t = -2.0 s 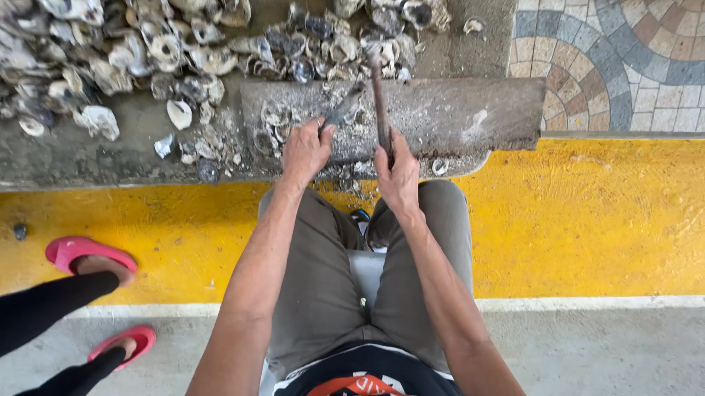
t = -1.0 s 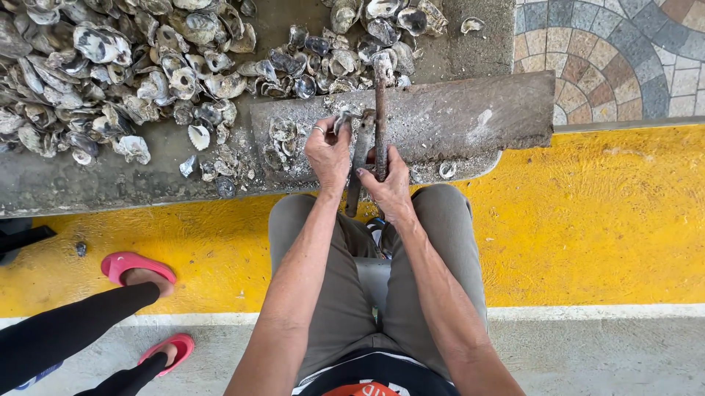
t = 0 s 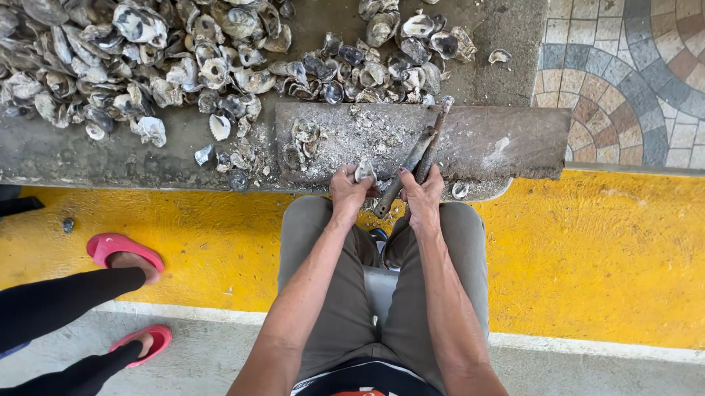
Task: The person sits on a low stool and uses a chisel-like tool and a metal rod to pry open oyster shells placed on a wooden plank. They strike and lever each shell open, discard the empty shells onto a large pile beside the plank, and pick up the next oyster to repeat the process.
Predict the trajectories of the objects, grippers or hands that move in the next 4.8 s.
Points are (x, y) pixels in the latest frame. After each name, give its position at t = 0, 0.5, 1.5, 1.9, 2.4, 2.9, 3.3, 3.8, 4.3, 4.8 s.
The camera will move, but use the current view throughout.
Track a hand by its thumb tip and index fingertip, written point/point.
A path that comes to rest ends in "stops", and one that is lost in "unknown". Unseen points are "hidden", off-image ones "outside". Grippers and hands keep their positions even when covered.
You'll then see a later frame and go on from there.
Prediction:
grey chisel-like tool: (404, 173) (382, 174) (391, 150) (392, 150) (385, 158) (335, 168) (344, 157) (351, 151) stops
rusty metal rod: (427, 157) (410, 147) (422, 133) (429, 128) (419, 145) (396, 204) (386, 194) (384, 190) (401, 166) (397, 142)
dark and white oyster shell: (381, 29) (381, 29) (390, 0) (381, 109) (377, 134) stops
right hand: (401, 170)/(411, 167) (380, 177)/(398, 167) (390, 151)/(405, 148) (394, 152)/(407, 148) (390, 168)/(405, 161) (396, 217)/(386, 218) (385, 214)/(377, 212) (383, 213)/(377, 213) (401, 202)/(407, 181) (406, 180)/(416, 149)

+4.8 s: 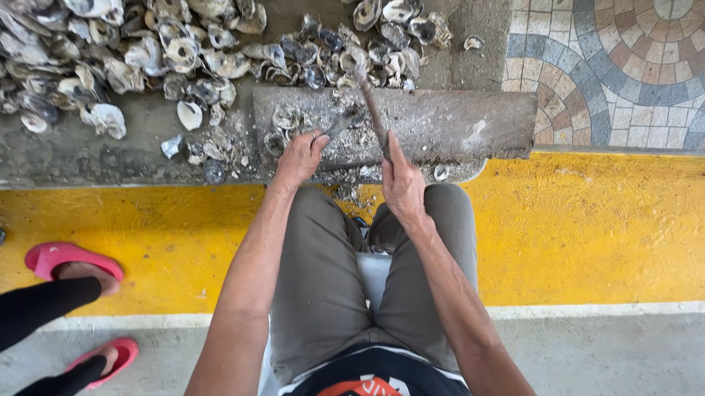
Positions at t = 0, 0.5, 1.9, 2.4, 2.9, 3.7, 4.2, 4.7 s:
grey chisel-like tool: (327, 132) (329, 135) (367, 145) (339, 135) (310, 135) (331, 104) (320, 116) (323, 119)
rusty metal rod: (377, 123) (380, 119) (448, 88) (452, 93) (449, 93) (410, 100) (367, 165) (367, 163)
dark and white oyster shell: (352, 118) (352, 118) (397, 121) (396, 123) (387, 126) (357, 124) (341, 123) (341, 127)
left hand: (326, 136)/(324, 142) (327, 135)/(323, 137) (366, 157)/(353, 151) (338, 152)/(338, 153) (336, 152)/(322, 144) (347, 127)/(343, 121) (334, 127)/(325, 117) (334, 125)/(326, 119)
right hand: (387, 161)/(396, 129) (387, 160)/(397, 127) (409, 119)/(421, 122) (409, 120)/(424, 123) (401, 121)/(415, 122) (386, 130)/(393, 132) (377, 193)/(381, 172) (377, 196)/(378, 168)

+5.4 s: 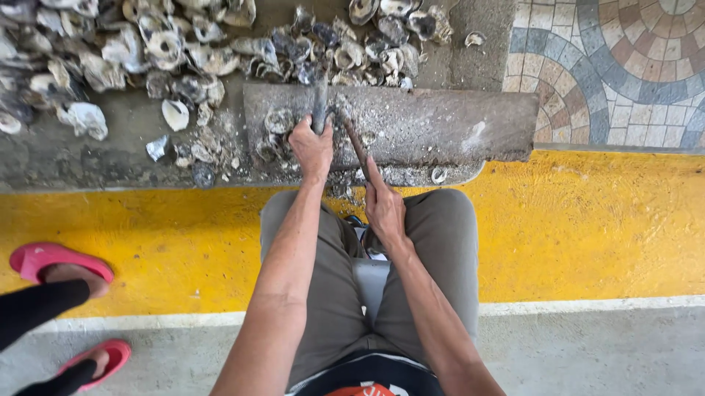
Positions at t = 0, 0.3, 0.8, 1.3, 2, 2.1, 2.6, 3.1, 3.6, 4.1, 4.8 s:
grey chisel-like tool: (319, 112) (320, 112) (319, 111) (320, 109) (239, 157) (237, 158) (240, 151) (261, 153) (200, 156) (317, 155) (244, 71)
rusty metal rod: (361, 154) (363, 154) (364, 151) (365, 155) (337, 168) (340, 163) (317, 164) (312, 153) (290, 154) (394, 166) (352, 163)
dark and white oyster shell: (337, 118) (339, 114) (338, 114) (341, 115) (309, 128) (291, 131) (291, 131) (273, 126) (224, 129) (230, 130) hidden
small bunch of broken shells: (275, 133) (275, 133) (275, 133) (275, 133) (275, 133) (275, 133) (275, 133) (281, 141) (225, 145) (229, 138) (229, 138)
left hand: (328, 122)/(324, 121) (328, 119)/(323, 121) (329, 118)/(322, 119) (330, 117)/(322, 118) (255, 154)/(252, 154) (254, 157)/(251, 157) (257, 155)/(252, 153) (278, 163)/(274, 159) (224, 157)/(220, 155) (317, 162)/(317, 154) (267, 91)/(257, 87)
right hand: (372, 186)/(375, 156) (374, 185)/(377, 156) (375, 180)/(377, 151) (377, 182)/(379, 155) (348, 194)/(353, 165) (350, 193)/(353, 165) (330, 187)/(328, 160) (328, 185)/(323, 158) (310, 179)/(298, 154) (386, 193)/(399, 169) (347, 191)/(355, 169)

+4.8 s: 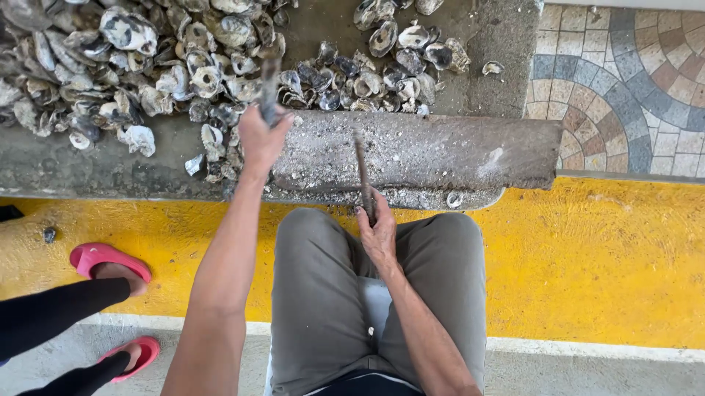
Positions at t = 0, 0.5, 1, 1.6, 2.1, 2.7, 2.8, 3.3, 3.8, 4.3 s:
grey chisel-like tool: (269, 99) (384, 35) (374, 49) (346, 144) (335, 153) (334, 160) stops
rusty metal rod: (365, 184) (385, 174) (385, 174) (411, 180) (401, 182) (384, 176) (382, 179) stops
oval beige oyster shell: (383, 38) (392, 35) (384, 58) (366, 155) stops
left hand: (289, 117)/(280, 114) (383, 50)/(373, 39) (383, 63)/(374, 66) (360, 154)/(354, 155) (341, 156)/(340, 160) (339, 165)/(334, 160) (340, 166)/(335, 161) (343, 169)/(335, 160) stops
right hand: (359, 210)/(367, 190) (373, 203)/(374, 197) (373, 200)/(373, 194) (394, 201)/(395, 196) (389, 203)/(387, 205) (385, 206)/(393, 184) stops

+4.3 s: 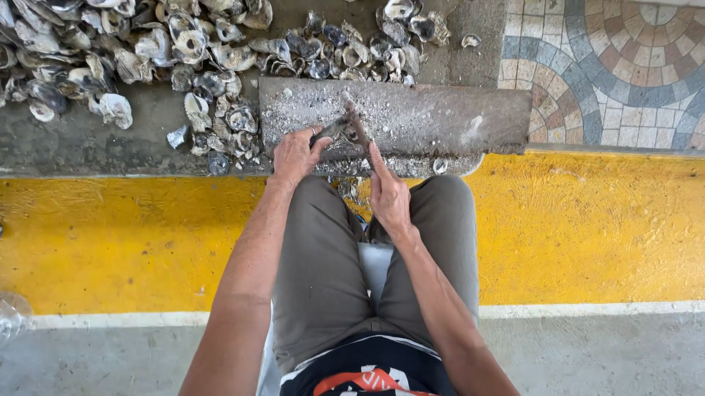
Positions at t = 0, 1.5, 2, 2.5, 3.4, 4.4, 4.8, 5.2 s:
grey chisel-like tool: (324, 133) (320, 106) (301, 112) (250, 156) (373, 97) (377, 123) (388, 114) (379, 131)
rusty metal rod: (365, 143) (404, 106) (379, 127) (384, 132) (404, 115) (403, 123) (413, 119) (405, 131)
oval beige oyster shell: (351, 131) (386, 124) (326, 122) (278, 163) hidden hidden hidden hidden
large white oyster shell: outside outside outside outside outside (362, 7) (357, 102) (352, 123)
left hand: (329, 140)/(321, 129) (344, 116)/(334, 114) (321, 120)/(311, 120) (265, 158)/(258, 159) (378, 93)/(380, 101) (357, 16)/outside (348, 110)/(343, 91) (343, 124)/(338, 130)
right hand: (375, 172)/(376, 141) (387, 130)/(389, 129) (362, 151)/(368, 145) (367, 150)/(374, 146) (377, 137)/(385, 137) (375, 137)/(385, 139) (387, 132)/(396, 135) (381, 145)/(392, 146)

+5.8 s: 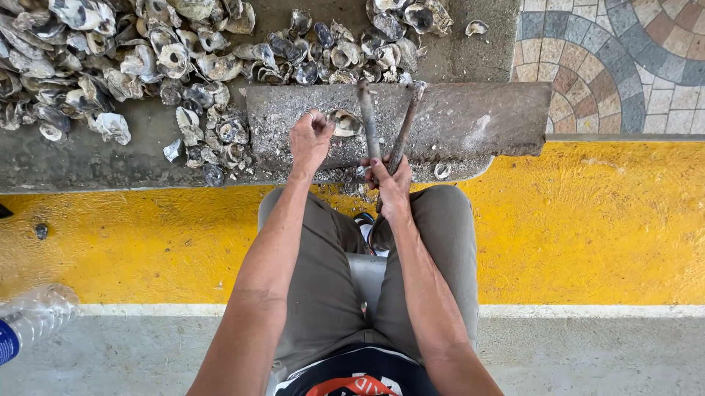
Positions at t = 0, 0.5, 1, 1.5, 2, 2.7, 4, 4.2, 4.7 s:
grey chisel-like tool: (372, 141) (377, 143) (304, 123) (306, 137) (312, 143) (316, 144) (361, 155) (363, 161) (371, 155)
rusty metal rod: (399, 146) (402, 154) (384, 148) (379, 156) (364, 150) (372, 136) (375, 133) (377, 128) (375, 122)
large white oyster shell: (343, 122) (325, 135) (325, 135) (325, 135) (325, 135) (325, 135) (325, 135) (325, 135) (353, 130)
left hand: (331, 126)/(326, 126) (325, 134)/(322, 142) (305, 138)/(316, 141) (303, 145)/(304, 151) (311, 154)/(308, 152) (314, 156)/(308, 147) (353, 178)/(347, 163) (339, 162)/(352, 145) (356, 137)/(357, 137)
right hand: (375, 160)/(386, 160) (380, 169)/(389, 173) (372, 174)/(368, 176) (383, 178)/(366, 174) (369, 175)/(371, 160) (372, 178)/(380, 150) (358, 161)/(363, 151) (359, 160)/(364, 150) (366, 157)/(367, 153)

